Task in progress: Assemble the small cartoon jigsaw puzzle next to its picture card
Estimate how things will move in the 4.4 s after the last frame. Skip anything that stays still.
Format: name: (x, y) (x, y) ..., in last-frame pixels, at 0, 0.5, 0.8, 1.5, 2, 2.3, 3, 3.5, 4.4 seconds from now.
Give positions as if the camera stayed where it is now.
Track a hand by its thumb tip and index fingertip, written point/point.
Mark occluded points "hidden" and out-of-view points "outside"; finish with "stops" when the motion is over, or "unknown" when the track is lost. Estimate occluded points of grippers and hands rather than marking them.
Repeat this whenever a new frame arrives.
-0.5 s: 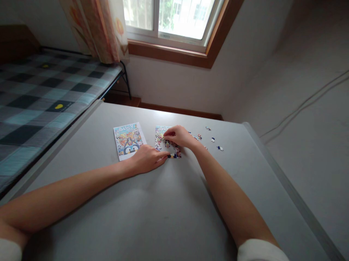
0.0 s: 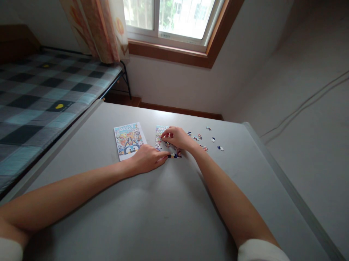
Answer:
left hand: (167, 157)/(169, 156) (167, 157)/(169, 156) (166, 156)/(168, 156) (167, 157)/(169, 155) (166, 157)/(169, 155) (166, 157)/(169, 155) (166, 153)/(167, 148) (165, 152)/(166, 144) (165, 152)/(166, 145)
right hand: (164, 139)/(161, 139) (164, 139)/(161, 139) (165, 137)/(163, 136) (167, 135)/(167, 135) (168, 135)/(168, 135) (168, 135)/(167, 136) (176, 128)/(170, 127) (174, 133)/(167, 129) (170, 139)/(160, 132)

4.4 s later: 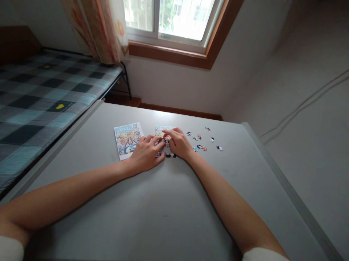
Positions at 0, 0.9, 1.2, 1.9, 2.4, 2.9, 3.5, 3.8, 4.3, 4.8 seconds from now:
left hand: (165, 152)/(166, 145) (165, 152)/(166, 144) (165, 152)/(164, 146) (164, 153)/(161, 151) (164, 153)/(161, 151) (164, 153)/(160, 152) (164, 151)/(165, 145) (164, 151)/(166, 144) stops
right hand: (170, 139)/(161, 132) (170, 138)/(161, 133) (174, 136)/(164, 129) (171, 138)/(162, 135) (169, 140)/(160, 135) (166, 140)/(158, 139) (172, 137)/(163, 135) (170, 139)/(161, 138) (176, 136)/(166, 132) (173, 136)/(166, 137)

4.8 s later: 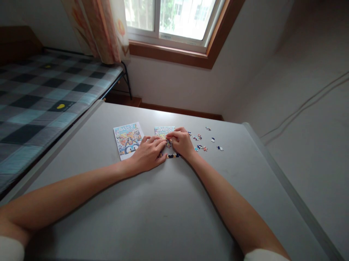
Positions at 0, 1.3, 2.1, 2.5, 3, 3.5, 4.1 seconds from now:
left hand: (166, 153)/(168, 145) (167, 158)/(169, 156) (167, 158)/(162, 160) (167, 159)/(167, 158) stops
right hand: (173, 136)/(166, 137) (171, 141)/(161, 137) (169, 142)/(159, 139) (173, 136)/(163, 132) (208, 139)/(209, 137) (207, 152)/(204, 146) (205, 152)/(206, 149)

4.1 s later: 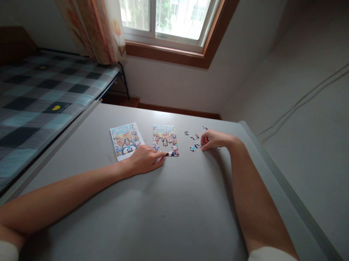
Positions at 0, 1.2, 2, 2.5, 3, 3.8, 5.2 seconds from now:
orange and pink jigsaw piece: (202, 148) (202, 146) (199, 144) (169, 132) (160, 140) stops
right hand: (202, 151)/(204, 148) (202, 149)/(204, 145) (200, 147)/(203, 142) (170, 133)/(171, 132) (160, 139)/(161, 139) (161, 139)/(162, 142) (171, 126)/(168, 126)

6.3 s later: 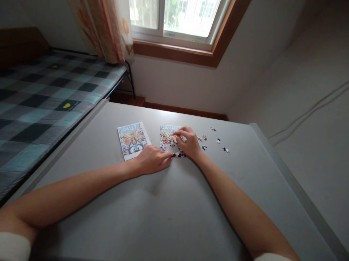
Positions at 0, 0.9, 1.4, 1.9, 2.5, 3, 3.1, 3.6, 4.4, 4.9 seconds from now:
left hand: (171, 159)/(173, 157) (171, 159)/(172, 157) (171, 159)/(172, 158) (170, 156)/(172, 152) (170, 153)/(171, 143) (170, 153)/(172, 144) (170, 154)/(172, 144) (169, 154)/(171, 147) (170, 160)/(174, 158) (171, 160)/(175, 158)
right hand: (177, 135)/(172, 136) (173, 141)/(165, 143) (170, 141)/(167, 144) (176, 138)/(168, 140) (174, 139)/(169, 143) (180, 135)/(171, 137) (180, 135)/(171, 137) (181, 135)/(172, 137) (172, 142)/(166, 144) (171, 142)/(165, 145)

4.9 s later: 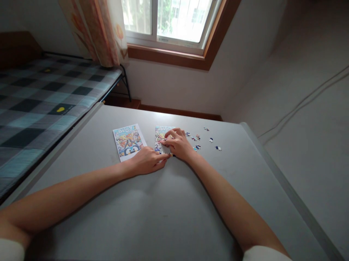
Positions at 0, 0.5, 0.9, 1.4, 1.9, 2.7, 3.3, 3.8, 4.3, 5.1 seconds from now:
red and dark multicolored jigsaw piece: (198, 137) (198, 137) (198, 137) (199, 137) (197, 128) (161, 142) stops
left hand: (166, 160)/(170, 158) (166, 160)/(171, 157) (166, 159)/(170, 156) (166, 159)/(170, 155) (166, 160)/(170, 155) (165, 160)/(170, 156) (165, 160)/(170, 156) (166, 160)/(170, 156) (164, 155)/(166, 149) (162, 151)/(161, 144)
right hand: (166, 143)/(160, 145) (183, 130)/(177, 130) (199, 133)/(204, 137) (201, 139)/(202, 139) (196, 129)/(198, 128) (164, 141)/(162, 142) (163, 142)/(161, 143) (171, 136)/(166, 136) (173, 141)/(164, 142) (169, 144)/(162, 145)

